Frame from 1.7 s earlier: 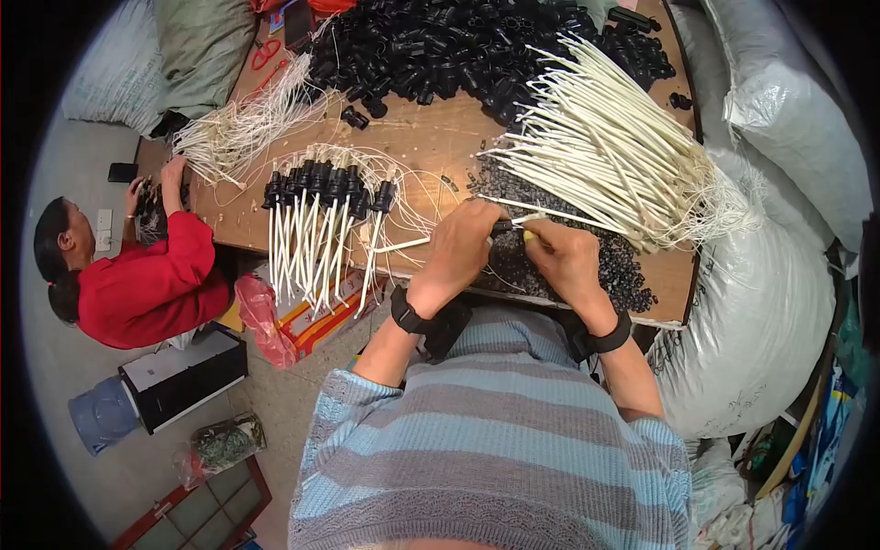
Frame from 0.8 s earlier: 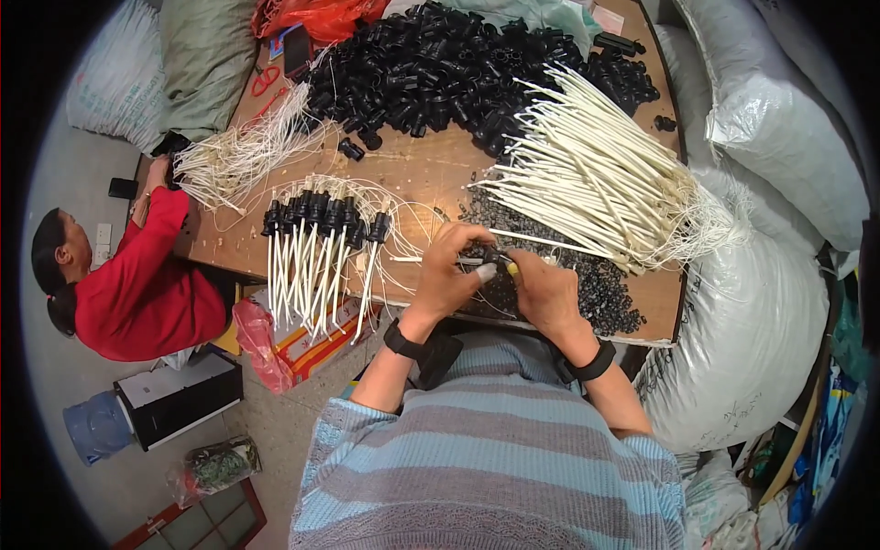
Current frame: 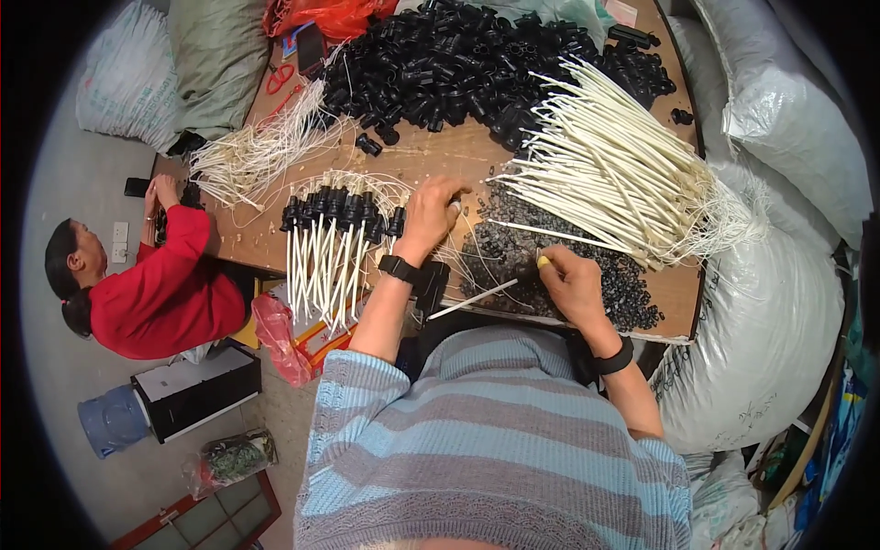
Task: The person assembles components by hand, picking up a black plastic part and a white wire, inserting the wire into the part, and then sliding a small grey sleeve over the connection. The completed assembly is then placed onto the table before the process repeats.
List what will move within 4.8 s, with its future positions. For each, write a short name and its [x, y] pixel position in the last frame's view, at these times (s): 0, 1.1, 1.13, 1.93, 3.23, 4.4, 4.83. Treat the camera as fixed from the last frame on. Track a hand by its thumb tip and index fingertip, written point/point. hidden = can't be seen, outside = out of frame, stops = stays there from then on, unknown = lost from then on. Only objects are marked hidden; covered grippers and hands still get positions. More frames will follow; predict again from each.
black plastic socket: [528, 276] [500, 246] [500, 246] [517, 264] hidden hidden hidden
white sleeved wire: [492, 291] [443, 277] [443, 280] [435, 285] hidden hidden hidden
black plastic socket: hidden hidden hidden hidden [463, 166] [489, 199] [493, 210]
white sleeved wire: [557, 234] [557, 234] [557, 234] [557, 234] [557, 234] [570, 239] [554, 260]
left hand: [450, 201]/[464, 189] [512, 245]/[516, 230] [511, 244]/[517, 227] [509, 272]/[517, 252] [450, 169]/[468, 150] [489, 203]/[498, 187] [507, 226]/[503, 217]
right hand: [541, 260]/[541, 255] [532, 255]/[531, 250] [532, 256]/[530, 253] [539, 277]/[531, 258] [585, 258]/[588, 242] [580, 270]/[573, 250] [576, 286]/[566, 265]

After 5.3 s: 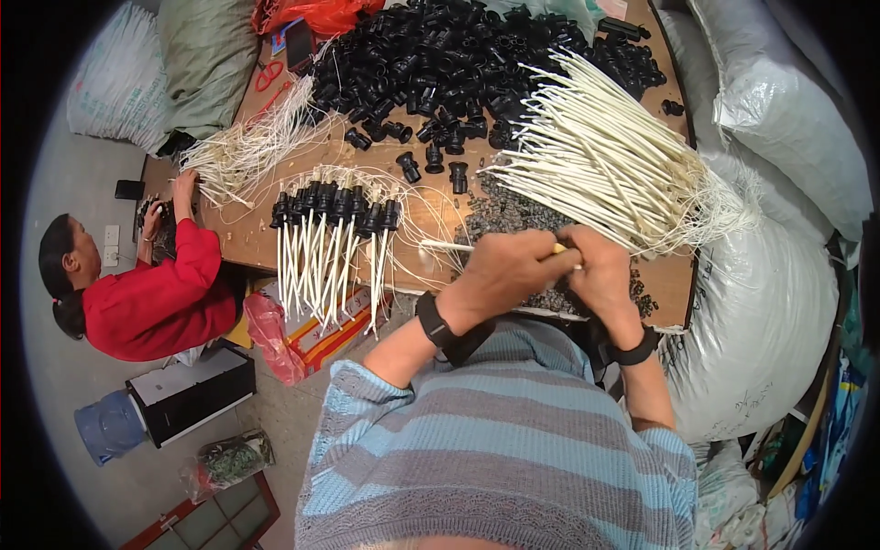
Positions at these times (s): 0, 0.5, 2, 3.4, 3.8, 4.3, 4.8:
black plastic socket: [486, 216] [491, 229] [501, 263] [520, 262] [527, 263] [517, 252] [506, 241]
white sleeved wire: [467, 247] [510, 210] hidden [485, 269] [495, 268] [470, 264] [444, 259]
left hand: [535, 263]/[558, 247] [503, 240]/[502, 227] [493, 268]/[504, 235] [446, 209]/[437, 195] [441, 207]/[443, 191] [517, 238]/[531, 212] [516, 240]/[520, 228]
right hand: [571, 249]/[572, 231] [520, 265]/[519, 240] [521, 257]/[517, 248] [535, 257]/[532, 252] [539, 253]/[538, 251] [528, 241]/[525, 241] [529, 245]/[525, 242]

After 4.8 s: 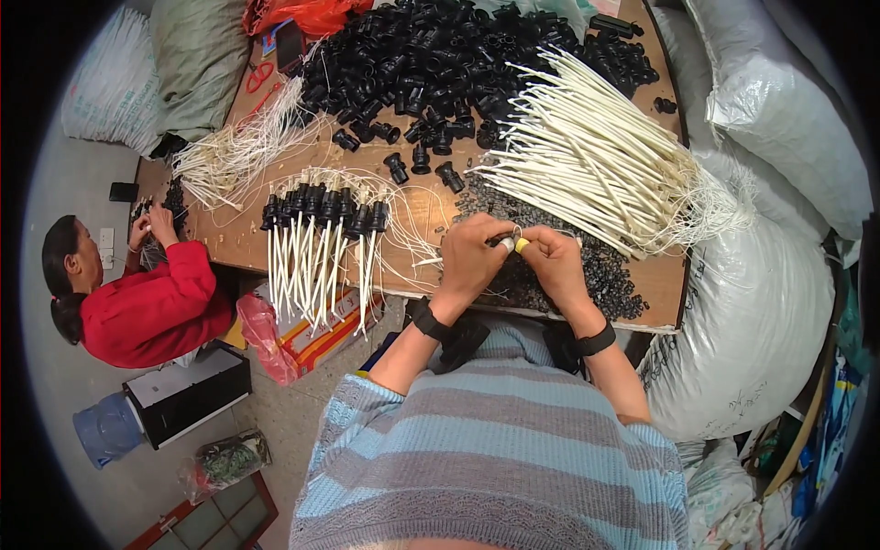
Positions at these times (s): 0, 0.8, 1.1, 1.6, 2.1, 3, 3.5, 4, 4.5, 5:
black plastic socket: [495, 241] [508, 255] [448, 236] [348, 209] hidden hidden hidden hidden hidden hidden
white sleeved wire: [433, 260] [425, 278] [424, 270] [328, 272] hidden hidden hidden hidden hidden hidden
black plastic socket: [450, 176] [450, 176] [450, 176] [450, 176] [462, 188] [471, 217] [475, 234] [488, 246] [491, 262] [505, 259]
white sleeved wire: hidden hidden hidden hidden [547, 216] [449, 244] [495, 215] [507, 236] [498, 246] [489, 257]
left hand: [505, 240]/[509, 228] [501, 261]/[511, 238] [499, 270]/[510, 258] [360, 210]/[345, 190] [452, 196]/[459, 172] [513, 256]/[535, 239] [486, 246]/[489, 229] [475, 257]/[490, 233] [489, 271]/[510, 239] [484, 271]/[491, 266]
right hand: [519, 244]/[514, 241] [527, 262]/[526, 238] [514, 275]/[519, 265] [505, 277]/[502, 250] [584, 235]/[587, 229] [551, 249]/[552, 233] [509, 265]/[514, 252] [518, 260]/[511, 248] [509, 267]/[505, 254] [503, 273]/[494, 260]

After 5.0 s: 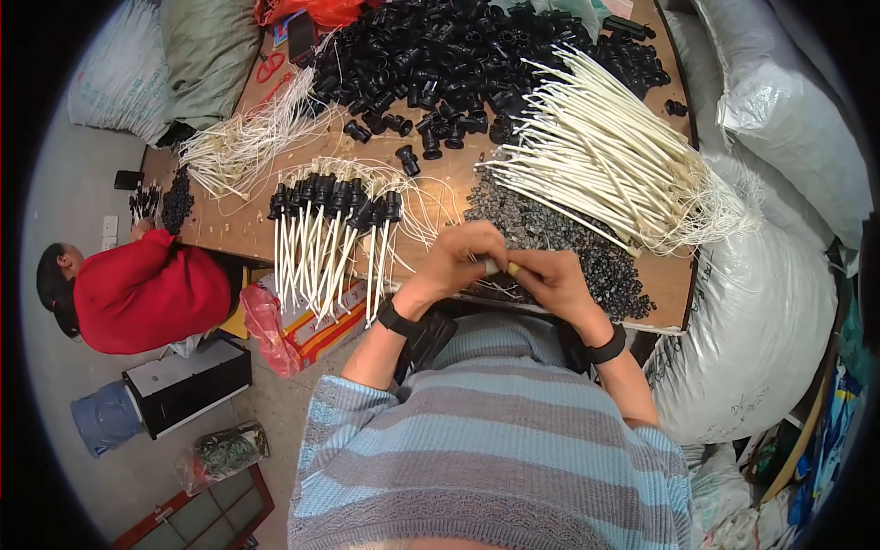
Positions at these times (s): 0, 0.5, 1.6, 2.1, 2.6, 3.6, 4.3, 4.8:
black plastic socket: [515, 255] [527, 253] [537, 256] [510, 252] [483, 248] [459, 274] [478, 300] [287, 199]
white sleeved wire: [498, 252] [489, 262] [439, 269] [431, 258] [388, 252] [391, 326] [497, 286] [281, 272]
left hand: [494, 266]/[501, 261] [486, 218]/[500, 199] [522, 265]/[541, 234] [513, 258]/[527, 238] [470, 251]/[482, 236] [463, 288]/[470, 260] [480, 312]/[489, 316] [303, 207]/[285, 193]
right hand: [513, 268]/[504, 256] [539, 242]/[537, 239] [554, 243]/[547, 230] [532, 257]/[534, 247] [490, 261]/[493, 243] [484, 295]/[485, 278] [488, 310]/[493, 300] [506, 275]/[502, 251]

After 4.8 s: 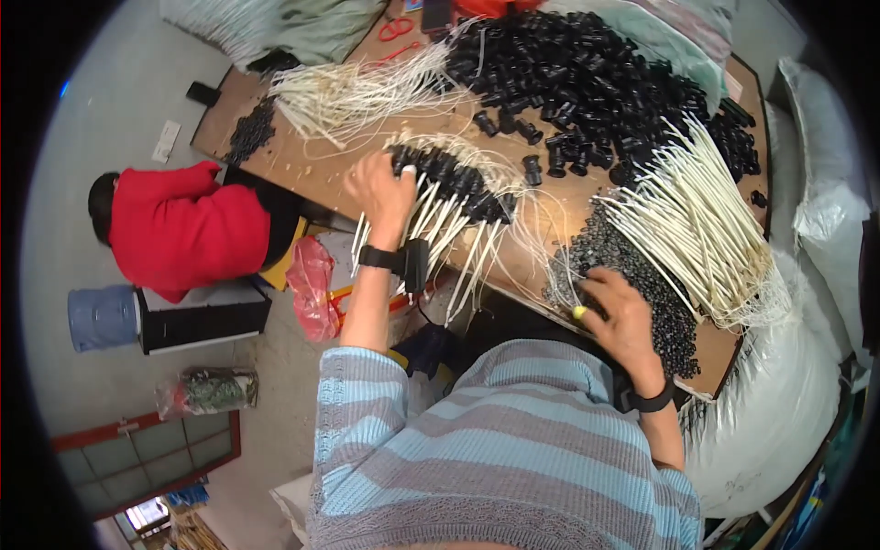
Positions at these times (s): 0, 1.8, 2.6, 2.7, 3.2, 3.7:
black plastic socket: [532, 170] [593, 250] [596, 274] [599, 274] [602, 288] [605, 301]
white sleeved wire: hidden [615, 238] [520, 254] [523, 254] [515, 265] [570, 302]
left hand: [407, 174]/[393, 154] [584, 248]/[587, 240] [572, 271]/[600, 259] [573, 274]/[602, 259] [585, 282]/[594, 280] [538, 220]/[553, 205]
right hand: [593, 305]/[596, 281] [603, 298]/[612, 278] [612, 286]/[612, 269] [611, 288]/[611, 269] [601, 293]/[603, 278] [621, 290]/[618, 285]

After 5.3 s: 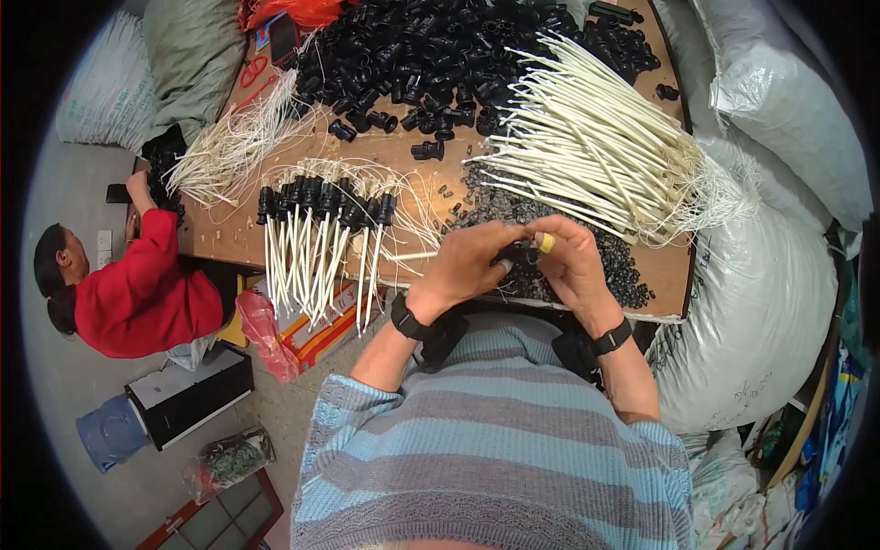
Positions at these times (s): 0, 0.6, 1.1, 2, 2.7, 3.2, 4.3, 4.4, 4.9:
black plastic socket: [520, 250] [427, 220] [354, 200] hidden hidden hidden hidden hidden hidden
white sleeved wire: [424, 254] [418, 246] [311, 287] hidden hidden hidden hidden hidden hidden
black plastic socket: [428, 151] [428, 151] [428, 151] [444, 188] [463, 208] [476, 223] [488, 235] [488, 237] [494, 239]
white sleeved wire: hidden hidden [515, 200] [513, 204] [439, 240] [494, 202] [398, 269] [405, 266] [417, 247]
left hand: [498, 249]/[517, 223] [503, 256]/[509, 245] [355, 205]/[349, 185] [440, 199]/[444, 175] [514, 245]/[529, 236] [484, 232]/[490, 219] [486, 252]/[505, 217] [488, 248]/[500, 221] [491, 242]/[494, 227]
right hand: [532, 241]/[521, 228] [523, 261]/[529, 255] [524, 215]/[520, 201] [557, 235]/[547, 213] [556, 235]/[547, 213] [502, 256]/[505, 240] [512, 248]/[510, 240] [516, 246]/[513, 238] [523, 244]/[515, 233]

